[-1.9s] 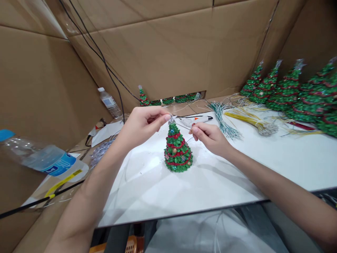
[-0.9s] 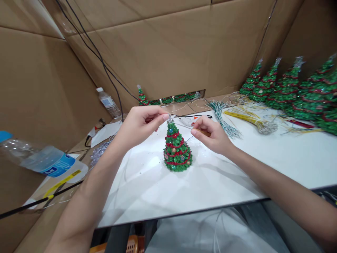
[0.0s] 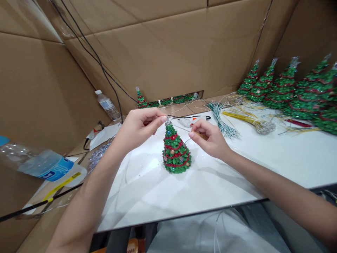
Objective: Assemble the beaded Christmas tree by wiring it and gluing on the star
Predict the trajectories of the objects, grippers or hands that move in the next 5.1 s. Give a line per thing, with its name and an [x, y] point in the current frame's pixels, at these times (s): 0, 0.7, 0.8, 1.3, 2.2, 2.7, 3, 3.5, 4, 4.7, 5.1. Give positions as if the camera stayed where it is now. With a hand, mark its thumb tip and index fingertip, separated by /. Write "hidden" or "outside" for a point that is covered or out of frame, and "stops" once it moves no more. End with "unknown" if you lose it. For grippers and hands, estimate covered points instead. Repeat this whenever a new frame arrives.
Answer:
thin metal pick with wooden handle: [191, 131] [187, 131] [186, 130] [181, 131] [192, 127] [191, 127] [190, 128] [191, 128] [192, 127] [190, 128] [189, 129]
right hand: [188, 134]/[194, 135] [184, 128]/[188, 138] [183, 129]/[186, 137] [178, 131]/[179, 136] [191, 128]/[192, 134] [190, 129]/[191, 136] [190, 129]/[191, 136] [190, 129]/[192, 136] [193, 128]/[192, 134] [191, 129]/[191, 135] [189, 130]/[191, 136]

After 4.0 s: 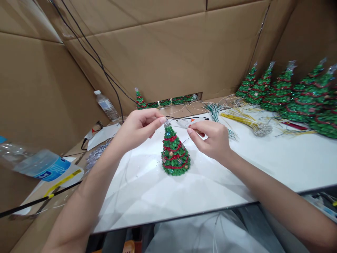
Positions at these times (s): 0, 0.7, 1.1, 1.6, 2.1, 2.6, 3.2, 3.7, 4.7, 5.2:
right hand: [190, 129]/[190, 136] [188, 130]/[189, 136] [187, 131]/[189, 137] [184, 132]/[188, 140] [185, 131]/[185, 137] [185, 130]/[184, 135] [188, 129]/[188, 133] [190, 127]/[189, 130] [192, 126]/[190, 127] [192, 126]/[190, 126]

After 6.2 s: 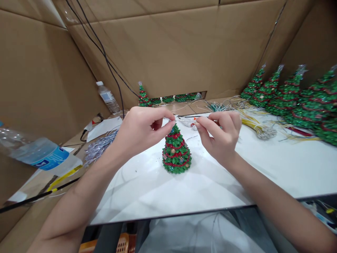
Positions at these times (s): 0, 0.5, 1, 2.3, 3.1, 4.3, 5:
left hand: [169, 123]/[172, 126] [169, 125]/[172, 127] [167, 124]/[170, 128] [167, 122]/[171, 127] [136, 99]/[139, 104] [163, 120]/[172, 116] [167, 121]/[163, 130]
right hand: [197, 123]/[197, 123] [197, 124]/[198, 123] [198, 126]/[203, 129] [194, 127]/[198, 130] [198, 125]/[200, 129] [194, 129]/[197, 134] [192, 123]/[199, 127]

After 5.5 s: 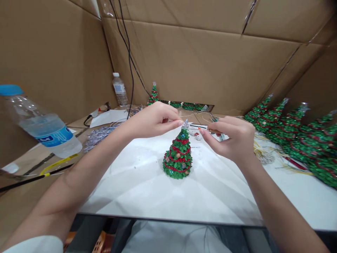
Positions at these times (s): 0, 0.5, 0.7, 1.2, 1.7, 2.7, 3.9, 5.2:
thin metal pick with wooden handle: [206, 129] [206, 132] [206, 131] [208, 132] [206, 133] [203, 136] [206, 134] [202, 127]
right hand: [203, 130]/[211, 137] [202, 133]/[210, 139] [202, 132]/[210, 138] [206, 132]/[215, 137] [203, 132]/[214, 139] [200, 136]/[210, 141] [205, 134]/[220, 145] [200, 126]/[209, 130]

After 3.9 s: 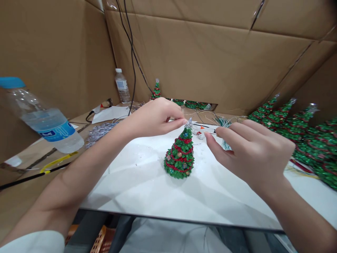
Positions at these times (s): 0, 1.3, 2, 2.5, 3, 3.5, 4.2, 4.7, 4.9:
thin metal pick with wooden handle: [211, 133] [207, 126] [212, 131] [208, 131] [205, 126] stops
right hand: [210, 133]/[225, 145] [204, 125]/[214, 129] [213, 132]/[229, 141] [212, 130]/[228, 148] [206, 123]/[224, 132] [203, 121]/[216, 125] [218, 125]/[231, 140] unknown

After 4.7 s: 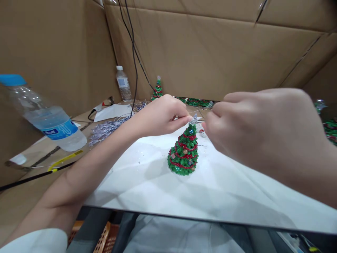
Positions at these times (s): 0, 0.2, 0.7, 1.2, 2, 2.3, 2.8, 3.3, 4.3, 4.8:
thin metal pick with wooden handle: [210, 123] [209, 123] [218, 116] [211, 120] [216, 120] [209, 122] [212, 117] [221, 125] [211, 138] [212, 139]
green beaded Christmas tree with star: [184, 151] [184, 151] [184, 151] [185, 151] [184, 151] [184, 151] [184, 149] [185, 148] [191, 153] [191, 153]
left hand: [189, 119]/[177, 130] [191, 120]/[176, 128] [192, 121]/[175, 127] [193, 121]/[175, 128] [194, 121]/[176, 129] [193, 121]/[176, 129] [192, 119]/[177, 127] [190, 118]/[184, 126] [202, 131]/[204, 127] [200, 128]/[201, 130]

